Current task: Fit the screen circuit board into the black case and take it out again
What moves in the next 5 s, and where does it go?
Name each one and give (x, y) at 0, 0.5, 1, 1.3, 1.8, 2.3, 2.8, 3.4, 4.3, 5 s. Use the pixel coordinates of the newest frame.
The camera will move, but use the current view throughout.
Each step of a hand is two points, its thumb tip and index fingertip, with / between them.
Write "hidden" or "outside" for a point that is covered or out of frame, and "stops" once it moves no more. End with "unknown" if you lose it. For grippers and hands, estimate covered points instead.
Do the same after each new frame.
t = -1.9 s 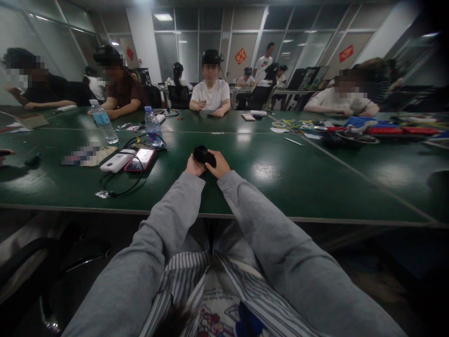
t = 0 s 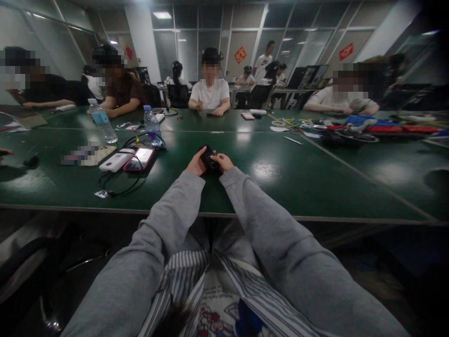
black plastic case: (209, 159) (208, 158) (207, 157) (208, 152) (205, 154) (221, 143) (226, 152) (226, 152) (226, 152) (223, 147)
left hand: (206, 147)/(213, 149) (205, 147)/(211, 149) (200, 145)/(210, 148) (196, 144)/(208, 148) (194, 144)/(210, 147) stops
right hand: (209, 155)/(218, 158) (208, 155)/(216, 155) (203, 164)/(209, 152) (207, 157)/(213, 146) (205, 159)/(208, 150) (221, 148)/(226, 139) (227, 157)/(231, 150) (227, 156)/(232, 150) (227, 157)/(232, 151) (223, 153)/(227, 145)

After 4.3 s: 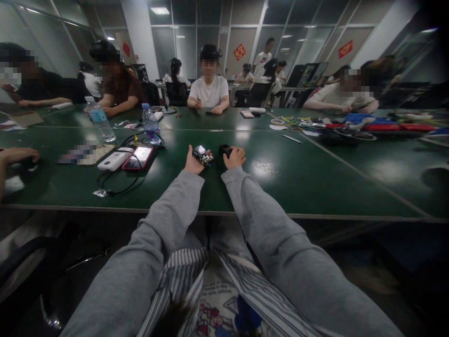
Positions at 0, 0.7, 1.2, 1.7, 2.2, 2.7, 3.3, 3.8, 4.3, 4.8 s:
black plastic case: (225, 151) (222, 146) (207, 150) (202, 156) (204, 157) (205, 157) (205, 155) (210, 153) stops
left hand: (191, 144)/(204, 147) (191, 145)/(204, 146) (191, 145)/(206, 146) (192, 146)/(205, 148) (197, 146)/(207, 146) (199, 144)/(210, 144) (197, 143)/(209, 144) (203, 143)/(210, 149) (206, 147)/(209, 149) (206, 147)/(209, 149)
right hand: (226, 155)/(231, 149) (222, 151)/(226, 143) (209, 154)/(213, 145) (202, 159)/(205, 152) (206, 154)/(210, 153) (206, 158)/(210, 154) (207, 156)/(215, 157) stops

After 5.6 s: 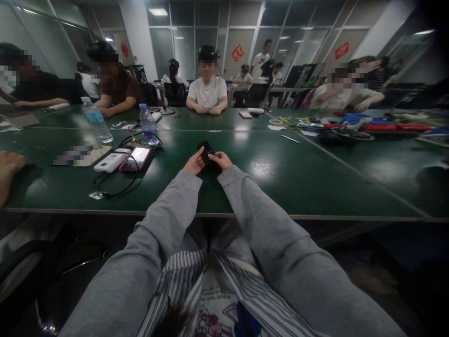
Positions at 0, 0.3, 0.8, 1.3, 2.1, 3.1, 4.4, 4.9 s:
black plastic case: (207, 154) (207, 154) (207, 154) (207, 153) (203, 159) (201, 154) (221, 153) (201, 152)
left hand: (203, 147)/(206, 149) (204, 147)/(207, 150) (204, 147)/(207, 150) (204, 147)/(207, 150) (190, 143)/(208, 147) (188, 145)/(204, 146) stops
right hand: (208, 155)/(215, 155) (208, 155)/(215, 155) (208, 155)/(215, 154) (208, 155)/(216, 154) (204, 157)/(212, 158) (201, 162)/(208, 153) (221, 157)/(226, 149) (203, 158)/(206, 146)

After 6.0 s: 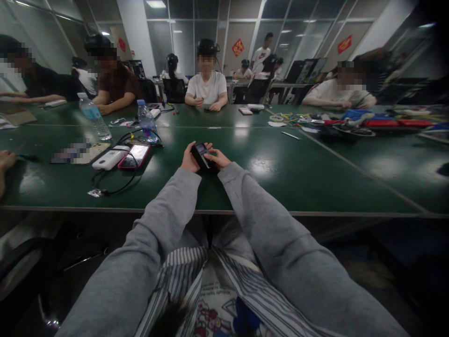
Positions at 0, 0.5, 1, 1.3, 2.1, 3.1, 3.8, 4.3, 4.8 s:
black plastic case: (202, 155) (203, 155) (203, 155) (203, 156) (202, 155) (219, 147) (218, 150) (214, 139) (204, 146)
left hand: (196, 141)/(207, 142) (195, 140)/(208, 142) (195, 140)/(209, 141) (193, 139)/(209, 142) (189, 142)/(206, 145) (186, 144)/(200, 142) stops
right hand: (203, 155)/(209, 151) (204, 155)/(211, 154) (204, 156)/(213, 156) (204, 155)/(212, 156) (201, 155)/(207, 147) (219, 152)/(224, 141) (220, 157)/(222, 146) (215, 144)/(221, 133) (206, 150)/(209, 139)

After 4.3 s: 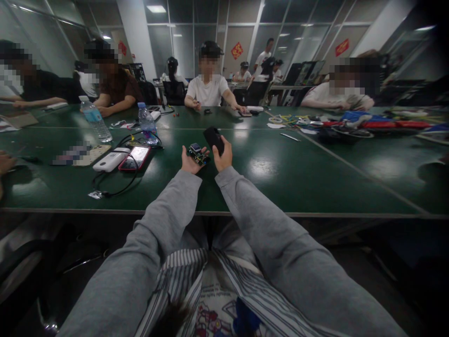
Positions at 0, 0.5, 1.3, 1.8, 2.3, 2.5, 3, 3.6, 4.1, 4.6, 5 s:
black plastic case: (214, 140) (204, 148) (198, 155) (199, 154) (199, 153) (198, 153) (198, 153) (197, 156) (197, 154) (198, 151) (201, 148)
right hand: (215, 145)/(221, 135) (206, 152)/(209, 141) (197, 163)/(201, 149) (197, 163)/(204, 149) (197, 163)/(204, 148) (198, 163)/(203, 147) (197, 164)/(202, 147) (197, 165)/(201, 149) (197, 162)/(202, 147) (198, 159)/(204, 145) (201, 155)/(207, 141)

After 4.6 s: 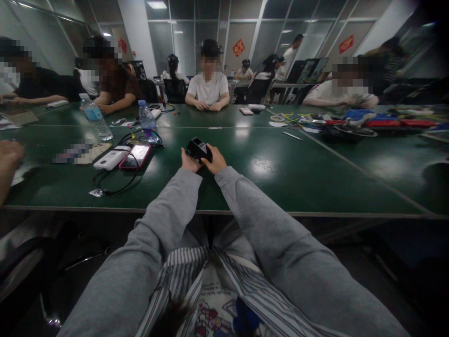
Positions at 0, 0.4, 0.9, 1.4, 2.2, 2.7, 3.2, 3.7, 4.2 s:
black plastic case: (199, 150) (202, 147) (219, 138) (222, 148) (221, 136) (211, 134) (203, 138) (202, 147) (203, 147)
circuit board with small screen: (194, 158) (195, 156) (197, 154) (197, 154) (196, 148) (200, 149) (197, 151) hidden hidden
left hand: (183, 147)/(200, 145) (182, 148)/(199, 144) (184, 147)/(200, 142) (184, 147)/(200, 142) (185, 142)/(200, 139) (191, 142)/(203, 141) (191, 140)/(205, 141) (189, 138)/(203, 139) (196, 136)/(209, 138)
right hand: (199, 158)/(205, 143) (202, 154)/(208, 140) (218, 146)/(227, 134) (220, 152)/(227, 143) (221, 143)/(230, 133) (213, 142)/(219, 129) (207, 146)/(207, 133) (203, 151)/(201, 141) (205, 149)/(208, 145)

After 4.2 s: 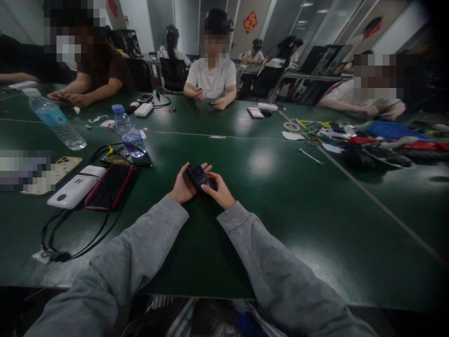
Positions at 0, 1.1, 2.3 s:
left hand: (190, 163)/(207, 164) (207, 176)/(211, 165) (190, 162)/(209, 165)
right hand: (201, 186)/(206, 173) (208, 180)/(217, 177) (200, 186)/(208, 180)

